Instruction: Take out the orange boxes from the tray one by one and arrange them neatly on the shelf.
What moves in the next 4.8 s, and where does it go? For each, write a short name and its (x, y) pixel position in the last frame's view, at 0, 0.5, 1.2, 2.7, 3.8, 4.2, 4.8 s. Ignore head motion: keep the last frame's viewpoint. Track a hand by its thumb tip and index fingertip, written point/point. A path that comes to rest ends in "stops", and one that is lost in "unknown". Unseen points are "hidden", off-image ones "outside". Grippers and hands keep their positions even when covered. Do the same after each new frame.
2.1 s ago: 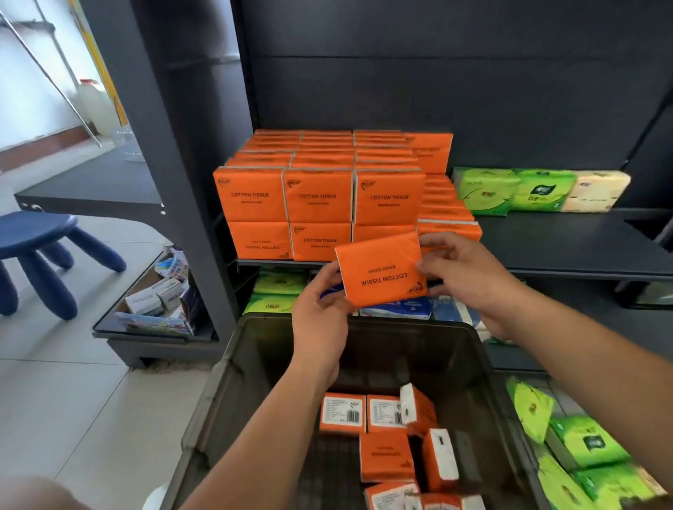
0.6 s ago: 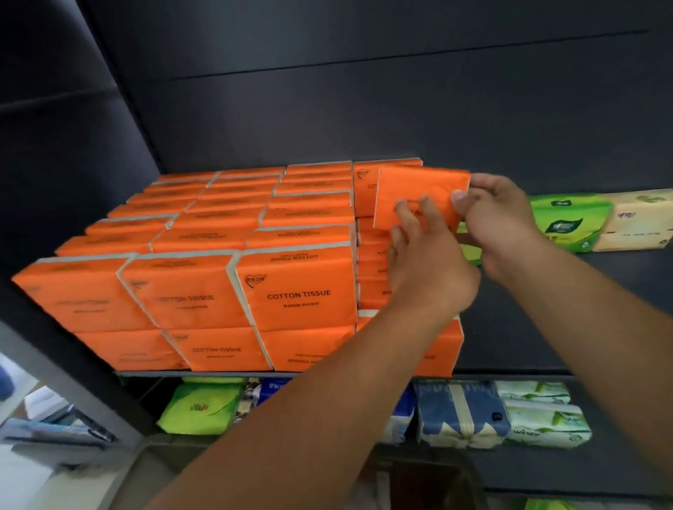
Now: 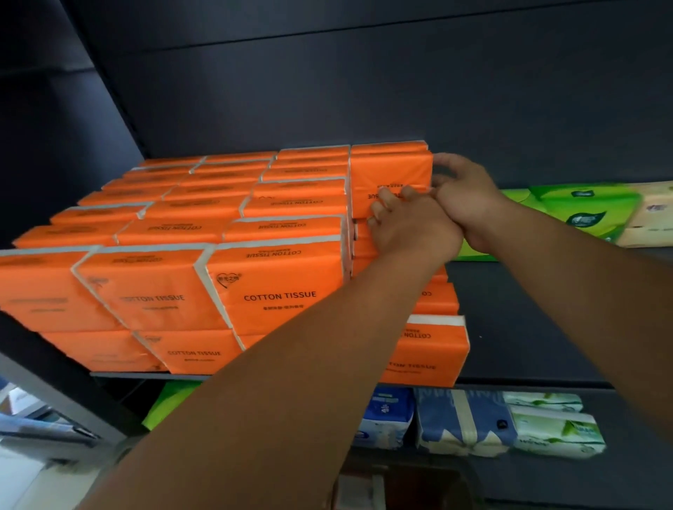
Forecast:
orange tissue pack: (391, 183) (376, 194) stops
left hand: (437, 225)/(399, 185) (448, 214)/(433, 193) (96, 444)/(140, 331) outside outside outside outside
right hand: (428, 192)/(420, 164) (479, 217)/(446, 193) (314, 448)/(310, 337) outside outside outside outside

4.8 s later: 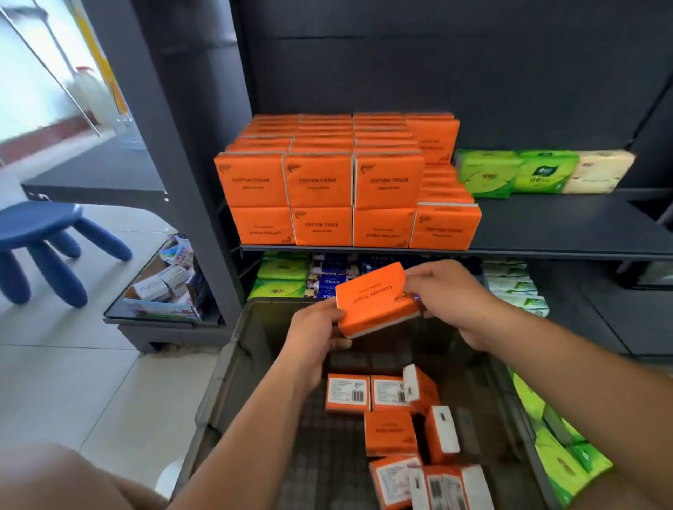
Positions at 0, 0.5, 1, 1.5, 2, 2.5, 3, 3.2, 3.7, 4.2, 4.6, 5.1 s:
orange tissue pack: (376, 300) (383, 248) (432, 198) (499, 125) (467, 130) (438, 139) stops
left hand: (339, 312)/(348, 301) (346, 273)/(348, 236) (388, 223)/(388, 184) (472, 163)/(454, 102) (478, 172)/(454, 119) (463, 167)/(425, 135) (469, 169)/(439, 139) (484, 189)/(461, 164) (445, 277)/(438, 259) (361, 369)/(357, 369) (344, 389)/(341, 387) (330, 385)/(331, 388)
right hand: (405, 281)/(400, 295) (420, 237)/(408, 232) (464, 174)/(460, 166) (524, 123)/(532, 103) (483, 132)/(490, 117) (451, 144)/(457, 129) (465, 140)/(472, 119) (479, 150)/(481, 127) (476, 255)/(463, 233) (426, 357)/(424, 337) (390, 383)/(389, 371) (360, 386)/(368, 382)

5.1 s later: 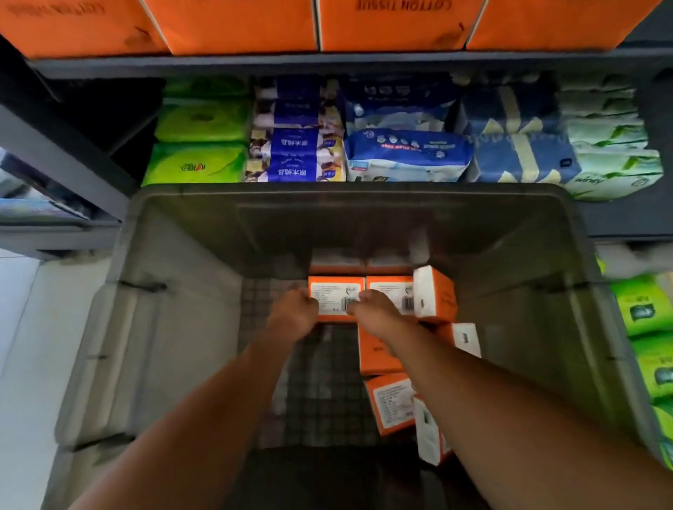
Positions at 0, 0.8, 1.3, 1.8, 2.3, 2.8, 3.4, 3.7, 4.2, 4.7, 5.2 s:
orange tissue pack: (335, 298) (326, 311) (347, 218) hidden hidden hidden hidden outside outside outside outside
left hand: (308, 299)/(310, 298) (296, 322)/(309, 306) (302, 233)/(315, 194) unknown
right hand: (348, 302)/(359, 290) (340, 313)/(347, 308) (402, 220)/(398, 198) unknown

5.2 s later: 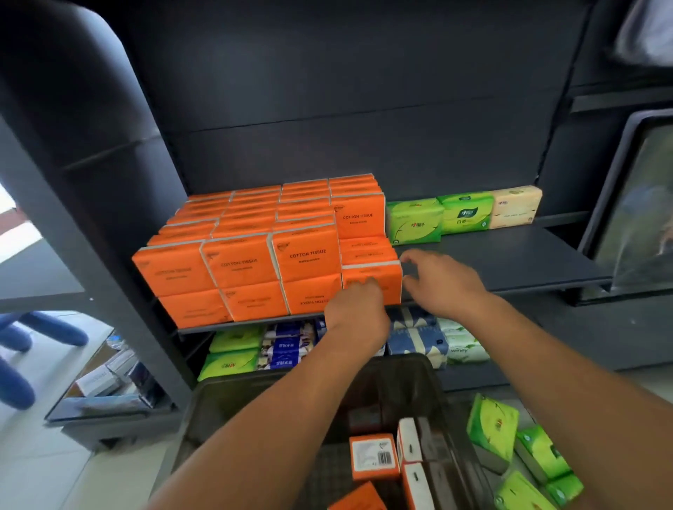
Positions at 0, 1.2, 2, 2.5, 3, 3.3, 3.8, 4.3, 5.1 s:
orange tissue pack: (357, 498) outside (343, 509) (325, 449) (309, 367) (309, 340) (339, 259) (388, 221) (364, 221)
left hand: (371, 308)/(369, 292) (321, 493)/(318, 495) outside (298, 463)/(305, 446) (279, 377)/(286, 355) (278, 348)/(282, 326) (301, 278)/(304, 243) (373, 250)/(351, 201) (392, 237)/(358, 212)
right hand: (406, 273)/(399, 253) (364, 490)/(365, 489) (359, 491)/(360, 497) (356, 451)/(346, 438) (338, 370)/(337, 356) (338, 340)/(334, 325) (360, 255)/(367, 238) (398, 222)/(404, 209) (384, 220)/(388, 209)

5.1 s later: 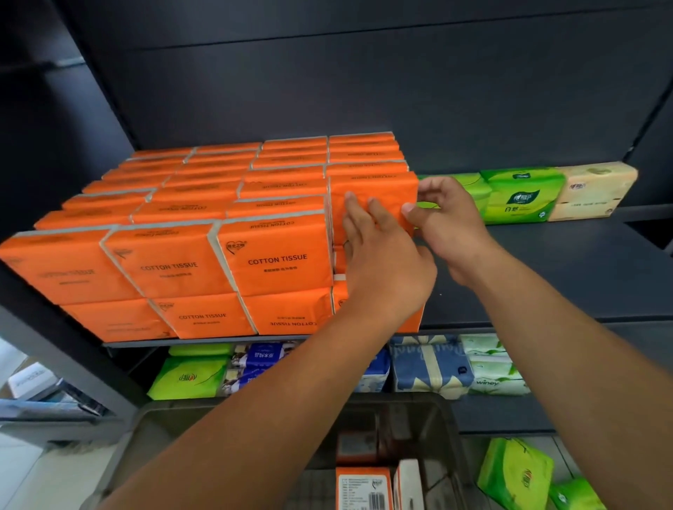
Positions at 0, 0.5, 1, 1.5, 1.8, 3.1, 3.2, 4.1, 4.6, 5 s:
orange tissue pack: outside outside outside outside outside outside outside outside (235, 453) (285, 378)
left hand: (416, 238)/(366, 193) (423, 249)/(383, 201) (389, 378)/(378, 345) outside/(306, 467) outside outside outside outside (159, 485)/(206, 443) (205, 398)/(231, 341)
right hand: (405, 206)/(412, 189) (426, 231)/(428, 211) (439, 343)/(435, 292) (373, 471)/(376, 423) (359, 502)/(362, 471) outside outside (290, 449)/(303, 426) (295, 421)/(299, 383) (358, 351)/(356, 320)

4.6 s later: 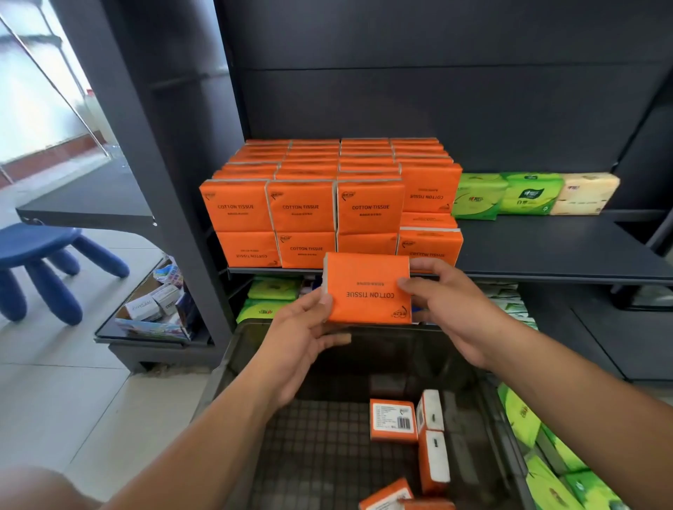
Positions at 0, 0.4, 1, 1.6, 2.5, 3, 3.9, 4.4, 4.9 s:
orange tissue pack: (367, 288) (404, 242) (482, 195) (442, 196) (432, 201) stops
orange tissue pack: (426, 505) (426, 505) (426, 505) (426, 505) (426, 505) (426, 505) (426, 505) outside (390, 440)
left hand: (330, 298)/(346, 287) (364, 247)/(373, 226) (450, 215)/(440, 170) (463, 233)/(452, 196) (460, 248)/(447, 231) (407, 309)/(398, 301) (380, 443)/(374, 446) (366, 465)/(362, 474) (348, 423)/(352, 432)
right hand: (398, 276)/(397, 262) (440, 233)/(437, 221) (508, 190)/(514, 179) (466, 196)/(471, 186) (475, 242)/(470, 226) (455, 327)/(446, 307) (418, 442)/(414, 444) outside/(396, 501) (396, 438)/(388, 423)

